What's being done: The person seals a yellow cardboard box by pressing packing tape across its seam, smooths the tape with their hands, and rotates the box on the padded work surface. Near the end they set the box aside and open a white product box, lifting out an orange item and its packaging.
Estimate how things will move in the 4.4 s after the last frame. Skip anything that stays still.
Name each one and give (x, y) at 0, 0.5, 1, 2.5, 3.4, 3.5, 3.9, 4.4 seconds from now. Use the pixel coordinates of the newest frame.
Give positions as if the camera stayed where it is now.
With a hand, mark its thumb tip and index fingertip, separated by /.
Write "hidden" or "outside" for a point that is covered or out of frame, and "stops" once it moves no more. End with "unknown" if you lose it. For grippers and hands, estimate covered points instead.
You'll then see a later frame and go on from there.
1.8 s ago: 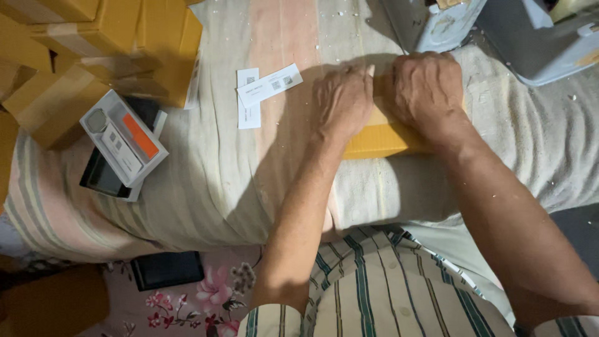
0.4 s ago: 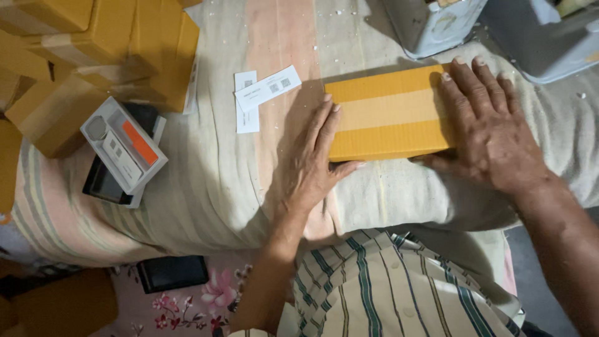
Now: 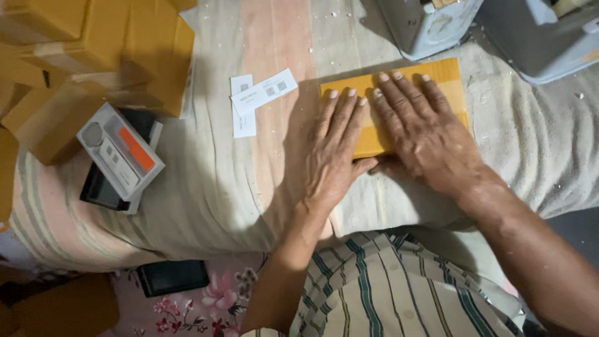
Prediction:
yellow taped cardboard box: (394, 110) (396, 110) (390, 106) (417, 103) (414, 105) (414, 105) (414, 105) (421, 117)
left hand: (376, 167)/(362, 98) (377, 122)/(357, 83) (324, 122)/(301, 95) (380, 67)/(372, 71) (376, 107)/(349, 74) (377, 112)/(350, 77) (377, 99)/(347, 73) (401, 98)/(363, 72)
right hand: (381, 165)/(380, 91) (393, 125)/(414, 77) (455, 101)/(491, 57) (388, 79)/(411, 67) (392, 110)/(443, 51) (398, 114)/(441, 59) (420, 97)/(460, 51) (430, 94)/(462, 67)

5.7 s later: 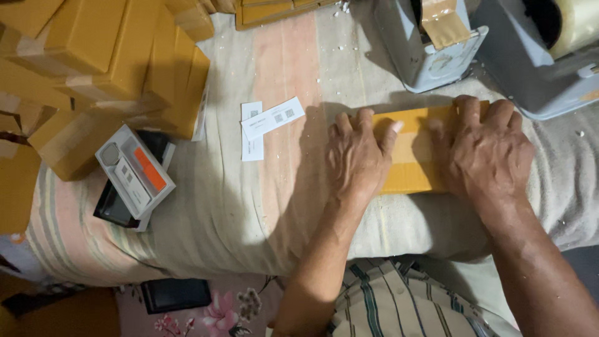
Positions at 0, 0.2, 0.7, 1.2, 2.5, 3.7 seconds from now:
left hand: (393, 125)/(369, 120) (394, 124)/(370, 116) (383, 121)/(372, 115) (394, 126)/(370, 119) (391, 128)/(379, 103) (379, 196)/(373, 129)
right hand: (430, 128)/(466, 103) (426, 136)/(470, 109) (445, 121)/(467, 104) (429, 131)/(467, 105) (422, 129)/(438, 96) (424, 194)/(428, 123)

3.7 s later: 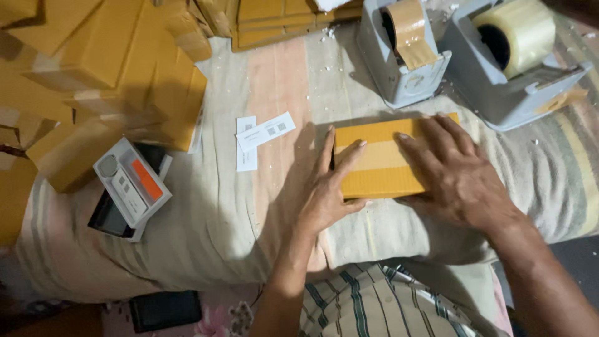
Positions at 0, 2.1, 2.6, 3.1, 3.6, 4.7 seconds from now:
white smartwatch box with orange strap: (132, 182) (132, 182) (125, 177) (293, 150) (368, 137) (356, 145)
left hand: (365, 205)/(358, 143) (241, 172)/(238, 169) (165, 181)/(110, 192) (319, 184)/(268, 157) (388, 174)/(342, 141) (318, 178)/(304, 161)

